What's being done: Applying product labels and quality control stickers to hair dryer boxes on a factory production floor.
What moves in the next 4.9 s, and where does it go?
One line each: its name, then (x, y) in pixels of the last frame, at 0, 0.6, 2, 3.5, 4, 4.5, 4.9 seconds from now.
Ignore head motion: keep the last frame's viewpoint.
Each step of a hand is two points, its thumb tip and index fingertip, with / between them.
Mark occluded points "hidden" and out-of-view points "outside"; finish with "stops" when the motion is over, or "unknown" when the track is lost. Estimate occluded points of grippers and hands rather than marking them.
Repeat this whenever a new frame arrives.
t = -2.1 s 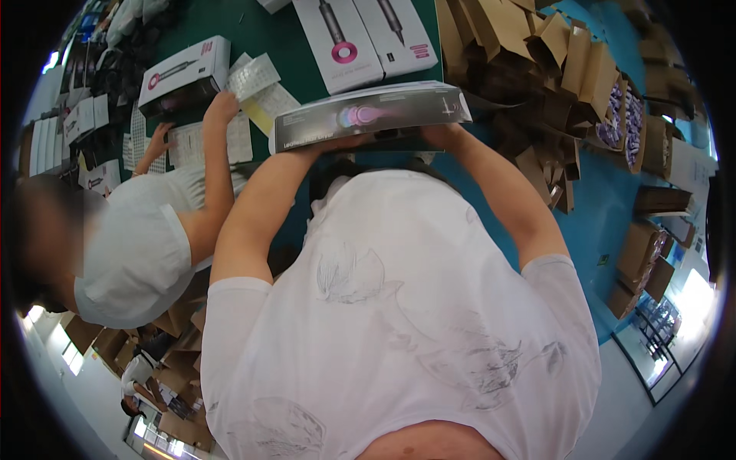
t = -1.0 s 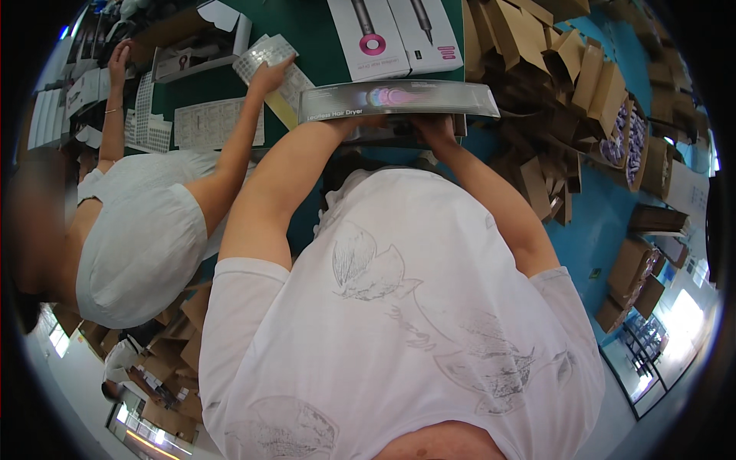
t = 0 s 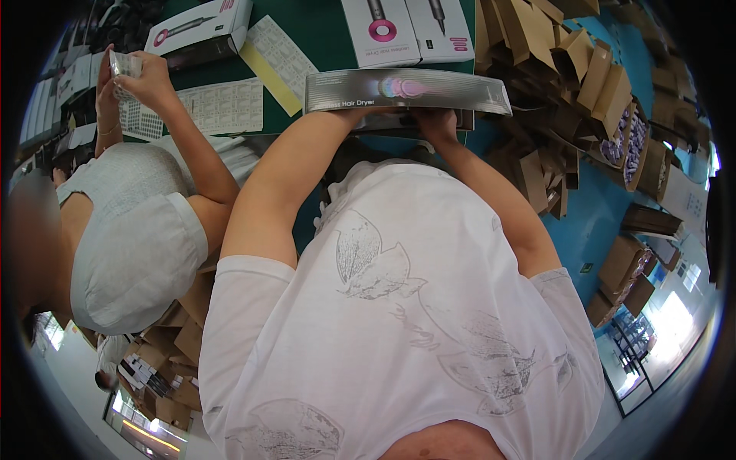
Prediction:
white and black hair dryer box: (405, 99) (404, 100) (403, 101) (404, 107) (401, 111) (402, 109) (400, 115)
left hand: (396, 101)/(400, 80) (395, 102)/(397, 83) (397, 103)/(397, 90) (399, 114)/(395, 109) (381, 146)/(379, 122) (333, 145)/(309, 103) (330, 147)/(309, 117)
right hand: (410, 103)/(418, 96) (430, 109)/(427, 109) (414, 109)/(418, 111) (485, 117)/(496, 108) (473, 122)/(479, 110) (503, 89)/(490, 80) (472, 106)/(473, 92)

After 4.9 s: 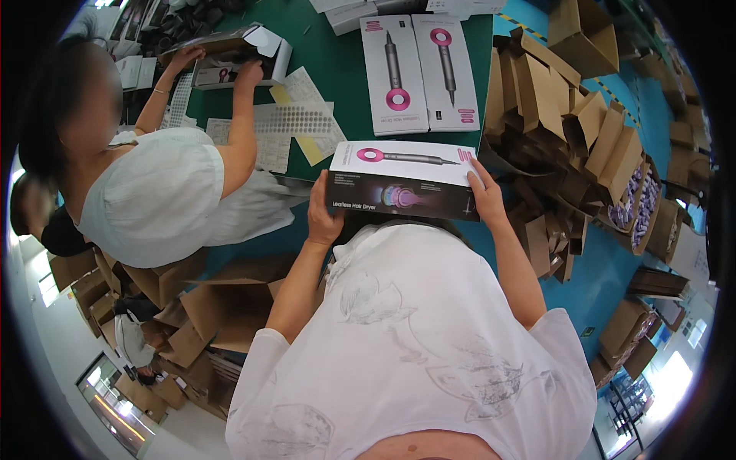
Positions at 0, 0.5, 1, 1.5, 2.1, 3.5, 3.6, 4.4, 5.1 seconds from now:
left hand: (339, 199)/(324, 172) (344, 168)/(343, 162) (331, 189)/(333, 175) (345, 185)/(335, 178) (347, 182)/(335, 168) (341, 161)/(318, 124) (342, 160)/(321, 127) (333, 202)/(346, 174) (347, 188)/(345, 178)
right hand: (469, 175)/(473, 161) (477, 141)/(473, 157) (467, 180)/(474, 165) (461, 195)/(472, 175) (457, 198)/(473, 186) (482, 190)/(498, 168) (480, 192)/(498, 169) (467, 231)/(460, 207) (464, 203)/(465, 194)

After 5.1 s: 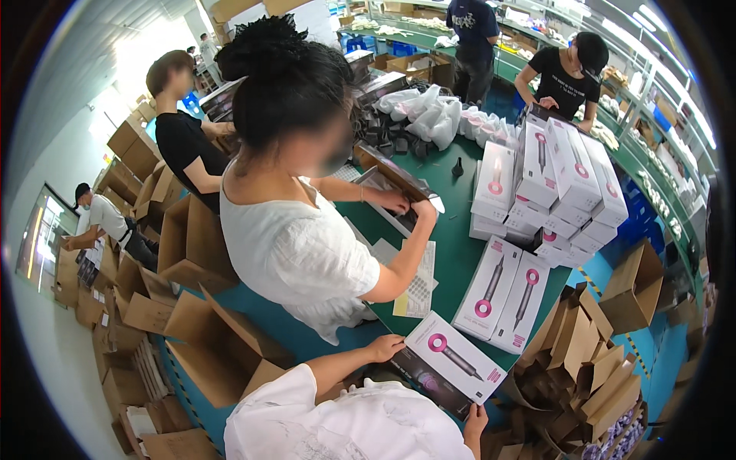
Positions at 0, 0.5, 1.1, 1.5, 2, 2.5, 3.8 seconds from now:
white and black hair dryer box: (449, 363) (449, 362) (457, 361) (465, 355) (470, 353) (488, 350) (489, 350)
yellow-backed label sheet: (415, 282) (415, 282) (415, 282) (415, 282) (415, 282) (415, 282) (423, 297)
left hand: (404, 347)/(406, 339) (400, 351)/(404, 340) (410, 358)/(413, 338) (427, 330)/(429, 323) (417, 323)/(424, 324) (423, 328)/(416, 321) (414, 316)/(416, 311)
right hand: (476, 403)/(479, 398) (464, 409)/(477, 401) (479, 405)/(499, 392) (506, 384)/(510, 378) (495, 383)/(532, 359) (484, 370)/(514, 337) (478, 372)/(515, 337)

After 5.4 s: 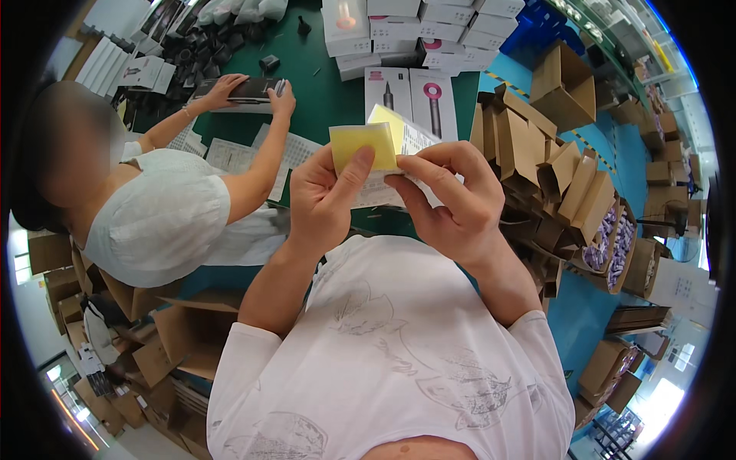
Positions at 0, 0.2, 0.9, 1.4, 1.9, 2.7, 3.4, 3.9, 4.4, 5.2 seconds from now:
white and black hair dryer box: hidden hidden hidden (430, 192) (430, 192) (430, 192) (429, 180) (428, 185) (426, 182) (418, 225)
yellow-backed label sheet: (382, 152) (377, 146) (366, 158) (357, 155) (284, 136) (318, 150) (359, 144) stops
printed product label: (420, 141) (421, 133) (397, 149) (330, 201) (452, 171) (467, 183) (466, 178) (466, 191) (485, 148) (459, 233)
left hand: (359, 156)/(377, 145) (346, 151)/(372, 147) (324, 143)/(355, 141) (298, 153)/(322, 141) (256, 150)/(265, 130) (302, 177)/(290, 177) (413, 205)/(414, 138) (410, 211)/(394, 137) (393, 203)/(398, 140) (381, 251)/(396, 234)
right hand: (402, 180)/(407, 161) (401, 178)/(401, 154) (381, 180)/(385, 173) (365, 214)/(356, 203) (475, 174)/(472, 171) (489, 187)/(488, 182) (481, 181)/(482, 179) (482, 190)/(482, 187) (498, 159)/(496, 156) (473, 234)/(478, 234)

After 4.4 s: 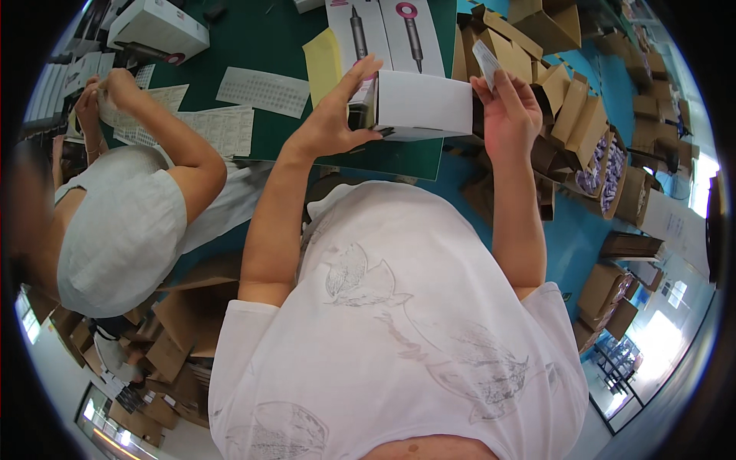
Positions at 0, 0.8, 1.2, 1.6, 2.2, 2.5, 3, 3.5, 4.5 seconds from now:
white and black hair dryer box: (419, 106) (418, 156) (430, 126) (430, 118) (431, 117) (428, 114) (426, 119) (428, 119) (233, 4)
printed product label: (486, 63) (473, 155) (443, 128) (441, 121) (440, 121) (436, 115) (427, 123) (434, 123) outside
left hand: (381, 134)/(378, 60) (375, 193)/(392, 171) (406, 153)/(407, 118) (406, 150)/(416, 117) (409, 151)/(422, 134) (407, 147)/(420, 131) (405, 154)/(411, 138) (412, 153)/(404, 97) (266, 29)/(215, 40)
right hand: (503, 77)/(500, 73) (487, 165)/(493, 164) (455, 133)/(462, 129) (452, 125)/(456, 118) (446, 124)/(458, 120) (452, 118)/(491, 98) (445, 111)/(469, 90) (434, 115)/(465, 88) (462, 90)/(466, 82)

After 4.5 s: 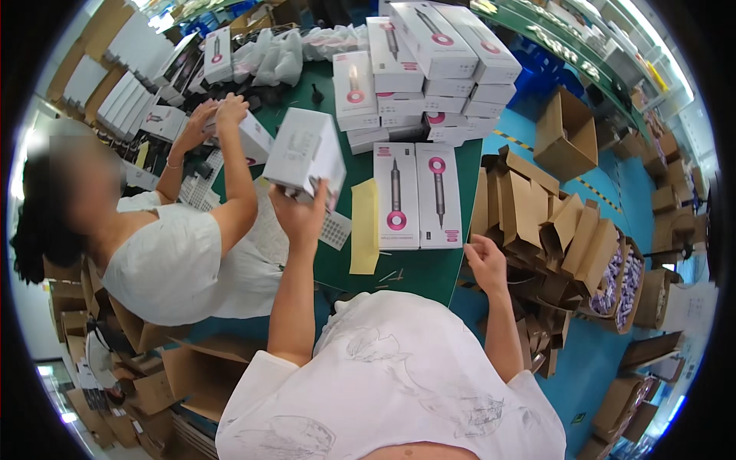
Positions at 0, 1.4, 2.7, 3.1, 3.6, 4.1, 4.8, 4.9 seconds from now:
white and black hair dryer box: (305, 155) (233, 158) stops
white and black hair dryer box: (396, 195) (389, 195) (408, 276) (392, 227) (402, 281) (402, 277) stops
printed product label: (296, 146) (250, 107) hidden hidden hidden hidden hidden hidden
left hand: (326, 183)/(287, 177) (364, 236)/(350, 236) (341, 250)/(351, 246) (379, 238)/(388, 223) (409, 283)/(419, 267) (350, 280)/(340, 282) (332, 267)/(346, 284) (322, 260)/(341, 271)
right hand: (468, 247)/(474, 238) (393, 242)/(399, 218) (463, 286)/(458, 261) (420, 294)/(441, 255) (430, 295)/(431, 289) (429, 293)/(427, 291) (452, 291)/(444, 304) (467, 270)/(455, 286)

